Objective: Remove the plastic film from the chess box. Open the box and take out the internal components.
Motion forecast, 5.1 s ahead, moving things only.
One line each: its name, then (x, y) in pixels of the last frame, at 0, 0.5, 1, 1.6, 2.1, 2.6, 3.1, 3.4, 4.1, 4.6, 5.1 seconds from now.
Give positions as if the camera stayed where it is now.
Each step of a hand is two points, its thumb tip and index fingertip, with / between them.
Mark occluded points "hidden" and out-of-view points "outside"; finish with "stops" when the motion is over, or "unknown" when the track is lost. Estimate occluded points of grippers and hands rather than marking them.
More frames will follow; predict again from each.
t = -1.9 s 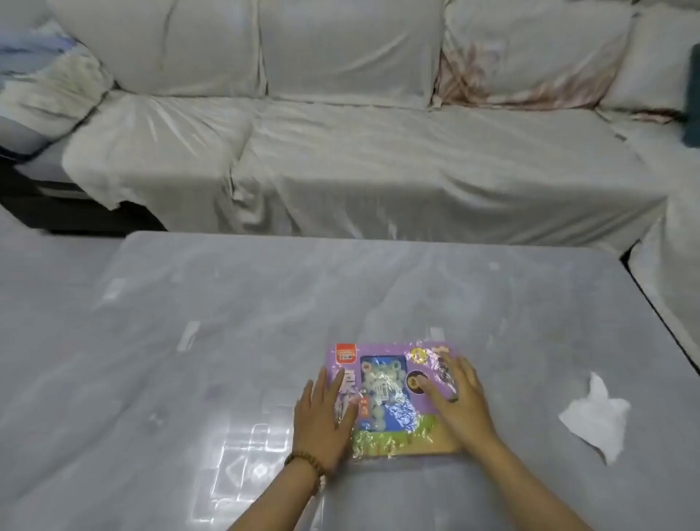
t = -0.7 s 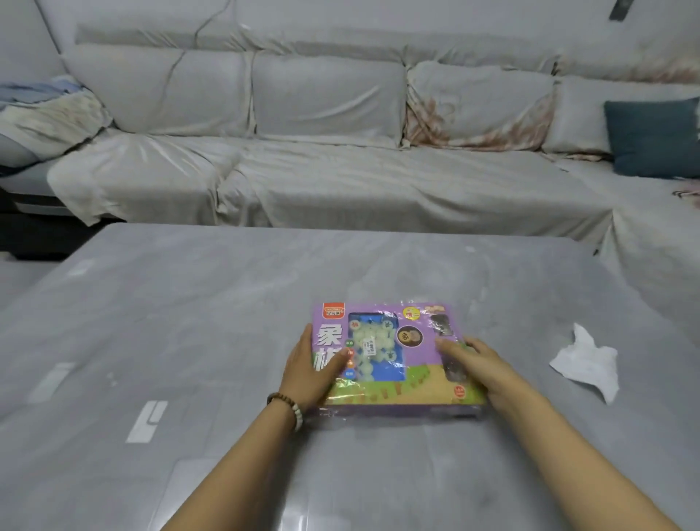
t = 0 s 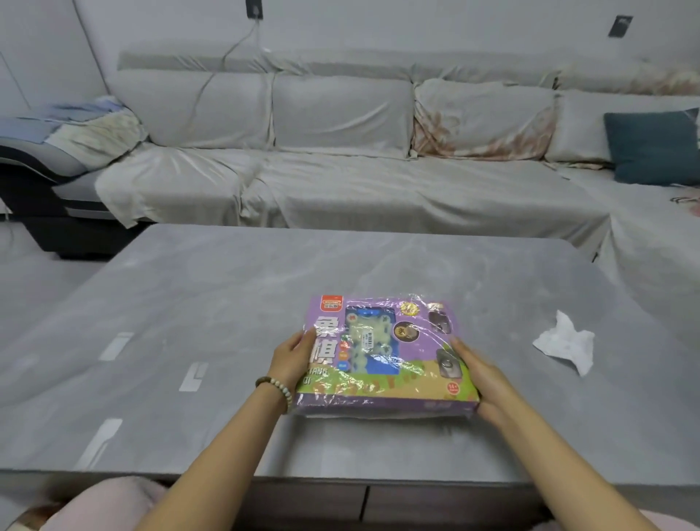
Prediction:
purple chess box: (386, 353) (394, 339) (424, 336) (405, 307) (381, 362) stops
clear plastic film: (385, 355) (352, 344) (325, 350) (282, 320) (288, 278) (357, 259) (536, 262) (600, 312) (572, 330) (562, 324) (562, 324)
blue chess piece case with clear lid: (371, 342) (379, 331) (409, 320) (392, 293) (366, 353) (370, 353) (370, 353) (370, 353) (370, 353) (366, 354) (364, 350)
left hand: (316, 329)/(321, 336) (281, 320)/(289, 320) (285, 352)/(273, 351) (253, 326)/(253, 312) (268, 248)/(274, 255) (369, 185)/(364, 191) (508, 257)/(512, 263) (548, 284)/(551, 289) (500, 306)/(497, 298) (357, 344)/(328, 312) (337, 344)/(314, 319)
right hand: (445, 342)/(434, 346) (450, 320)/(434, 338) (483, 321)/(470, 339) (466, 304)/(444, 320) (430, 335)/(434, 343) (380, 187)/(369, 195) (597, 246)/(589, 246) (680, 255)/(662, 266) (556, 336)/(560, 316) (454, 345)/(460, 336) (431, 341)/(435, 350)

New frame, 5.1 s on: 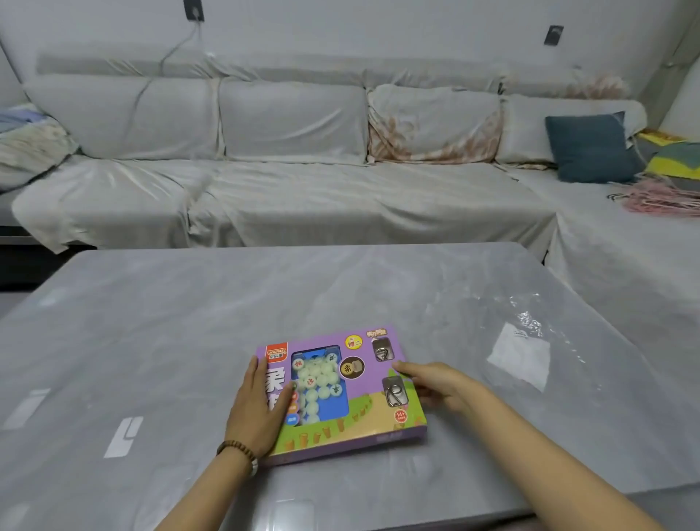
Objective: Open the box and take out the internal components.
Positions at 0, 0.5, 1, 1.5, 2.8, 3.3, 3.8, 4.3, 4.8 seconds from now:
purple chess box: (337, 393) (341, 392) (347, 405) (350, 407) (304, 386) (229, 330) (385, 290) (485, 280) (481, 288)
clear plastic packaging tray: hidden hidden hidden (408, 405) (431, 402) (393, 405) (372, 404) stops
blue chess piece case with clear lid: (319, 385) (320, 387) (328, 396) (342, 400) (404, 394) (386, 396) (364, 399) stops
white foldable chessboard sheet: hidden hidden hidden hidden (426, 398) (412, 401) (398, 403) stops
left hand: (289, 382)/(264, 354) (290, 381)/(265, 353) (294, 384)/(269, 353) (291, 384)/(272, 357) (243, 365)/(236, 344) (152, 328)/(140, 315) (328, 293)/(319, 279) (448, 270)/(424, 265) (418, 331)/(396, 308)
right hand: (390, 368)/(395, 377) (394, 382)/(396, 378) (423, 362)/(410, 386) (437, 374)/(435, 391) (423, 374)/(417, 357) (387, 369)/(389, 352) (453, 308)/(455, 299) (542, 290)/(556, 287) (480, 346)/(480, 332)

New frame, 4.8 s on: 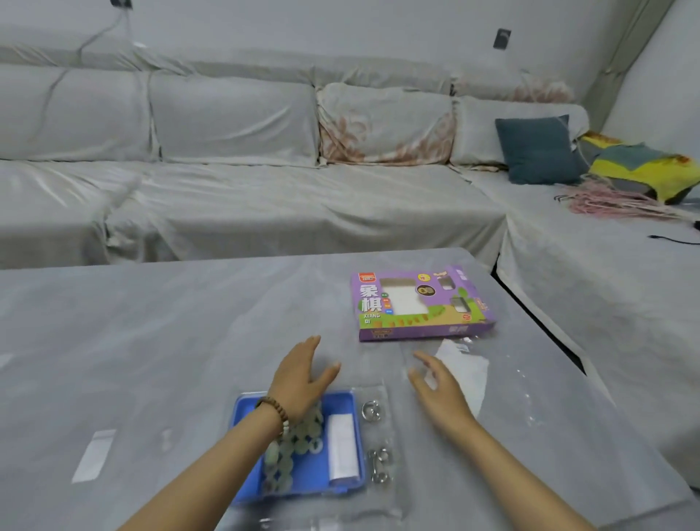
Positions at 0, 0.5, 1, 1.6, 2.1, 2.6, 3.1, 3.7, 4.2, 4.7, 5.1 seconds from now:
metal ring puzzle: (372, 411) (372, 411) (335, 410) (332, 409) (334, 407) (368, 351) stops
metal ring puzzle: (380, 465) (380, 465) (380, 465) (380, 465) (380, 465) (380, 465) (380, 465) (337, 481) (359, 398) (394, 349) (388, 357)
left hand: (336, 361)/(316, 332) (251, 451)/(232, 393) (224, 435)/(206, 395) (232, 420)/(218, 396) (236, 420)/(219, 386) (238, 438)/(249, 388) (243, 435)/(250, 390) (243, 437)/(251, 392) (287, 420)/(286, 384) (303, 413)/(303, 377) (309, 415)/(303, 378)
right hand: (408, 372)/(410, 355) (354, 431)/(352, 406) (320, 419)/(331, 425) (323, 412)/(328, 407) (329, 406)/(330, 408) (375, 353)/(373, 350) (337, 452)/(331, 449) (318, 496)/(326, 478) (354, 399)/(352, 402) (387, 346)/(389, 348) (405, 351)/(404, 343)

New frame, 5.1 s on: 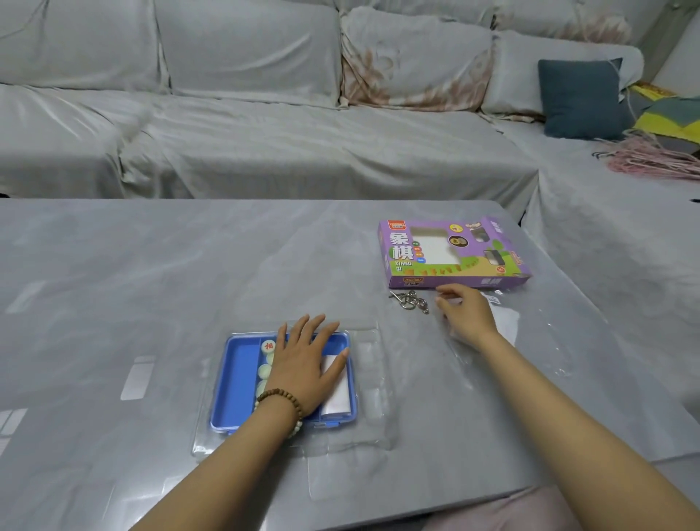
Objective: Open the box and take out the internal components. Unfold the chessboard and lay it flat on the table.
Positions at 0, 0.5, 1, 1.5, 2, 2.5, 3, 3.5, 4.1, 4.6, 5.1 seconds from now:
clear plastic packaging tray: (297, 388) (297, 388) (297, 388) (297, 388) (330, 379) (445, 258) (445, 247) (454, 243) stops
blue chess piece case with clear lid: (285, 381) (285, 381) (277, 385) (275, 387) (265, 349) (304, 229) (356, 257) (375, 296) (319, 345) (334, 326) (334, 324)
small white instruction leaflet: hidden hidden hidden hidden hidden (381, 259) (421, 232) (418, 229) stops
white foldable chessboard sheet: (337, 388) (337, 388) (332, 402) (330, 403) (312, 333) (349, 200) (396, 240) (422, 299) (332, 382) (324, 354) (267, 413)
left hand: (349, 351)/(338, 318) (276, 381)/(236, 335) (267, 376)/(227, 336) (273, 384)/(232, 344) (232, 338)/(224, 368) (257, 232)/(281, 234) (311, 250)/(329, 257) (329, 273)/(344, 288) (301, 314)/(276, 310) (332, 295)/(298, 272) (350, 293)/(320, 264)
right hand: (438, 299)/(436, 292) (369, 364)/(381, 342) (276, 343)/(291, 327) (268, 330)/(286, 326) (380, 376)/(379, 368) (475, 262)/(492, 245) (491, 245)/(508, 244) (429, 247)/(438, 226) (356, 329)/(355, 330) (411, 234)/(419, 224) (415, 225)/(417, 221)

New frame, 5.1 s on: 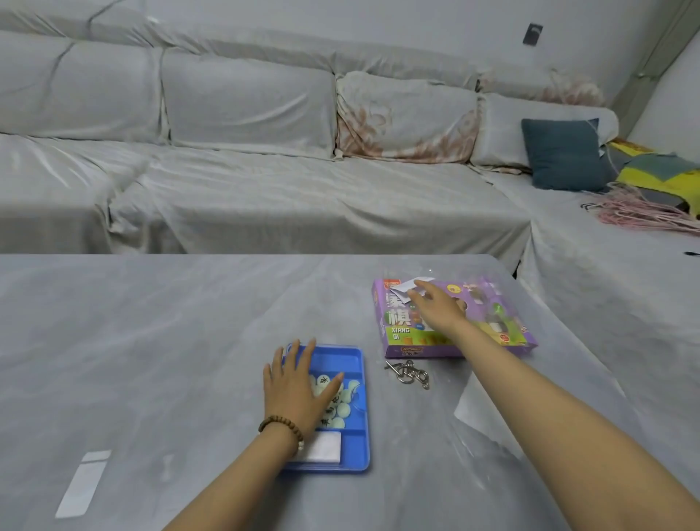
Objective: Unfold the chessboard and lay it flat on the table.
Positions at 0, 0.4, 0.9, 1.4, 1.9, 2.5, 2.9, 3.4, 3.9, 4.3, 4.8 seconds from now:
blue chess piece case with clear lid: (323, 407) (323, 407) (323, 407) (323, 407) (323, 407) (323, 407) (245, 476) (242, 475) (230, 495) (227, 492) (169, 437)
small white instruction leaflet: (411, 289) (417, 278) (410, 412) (402, 422) (418, 421) stops
white foldable chessboard sheet: (318, 447) (318, 447) (318, 447) (318, 447) (318, 447) (318, 447) (318, 447) (318, 447) (318, 447) outside (179, 453)
left hand: (341, 368)/(309, 333) (345, 379)/(319, 338) (369, 417)/(348, 368) (371, 459)/(331, 378) outside/(269, 435) outside/(246, 446) outside/(246, 448) outside/(240, 451) (100, 498)/outside (120, 523)/(140, 458) (106, 474)/(98, 433)
right hand: (411, 288)/(413, 282) (402, 284)/(406, 282) (434, 414)/(424, 413) (397, 439)/(387, 407) (321, 458)/(314, 443) (270, 480)/(275, 480) (262, 468)/(282, 474) (297, 458)/(302, 454) (305, 443)/(303, 437) (240, 499)/(244, 473) (222, 425)/(217, 432)

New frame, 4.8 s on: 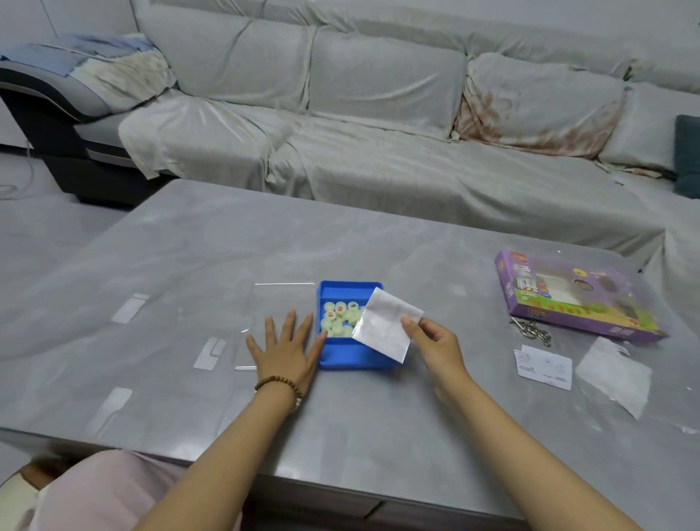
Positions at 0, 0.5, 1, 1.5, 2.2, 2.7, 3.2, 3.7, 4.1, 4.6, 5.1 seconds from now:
blue chess piece case with clear lid: (352, 324) (239, 275) stops
white foldable chessboard sheet: (387, 324) (299, 313) (321, 318) (391, 349) (394, 367) (377, 359) (389, 369) (381, 375) (379, 377) (376, 362) (372, 368)
left hand: (321, 333)/(308, 309) (209, 288)/(186, 277) (313, 322)/(318, 302) (350, 296)/(346, 300) (371, 325)/(373, 343) (394, 337)/(381, 300) (386, 317)/(391, 312) (364, 293)/(371, 297) (387, 283)/(396, 294) (342, 271)/(351, 279) (404, 284)/(404, 269)
right hand: (404, 319)/(398, 324) (311, 304)/(307, 310) (327, 300)/(332, 320) (408, 341)/(409, 364) (408, 346)/(435, 367) (409, 311)/(413, 313) (408, 285)/(404, 291) (399, 302)/(395, 300) (380, 303)/(391, 314) (412, 298)/(414, 319) (410, 290)/(397, 295)

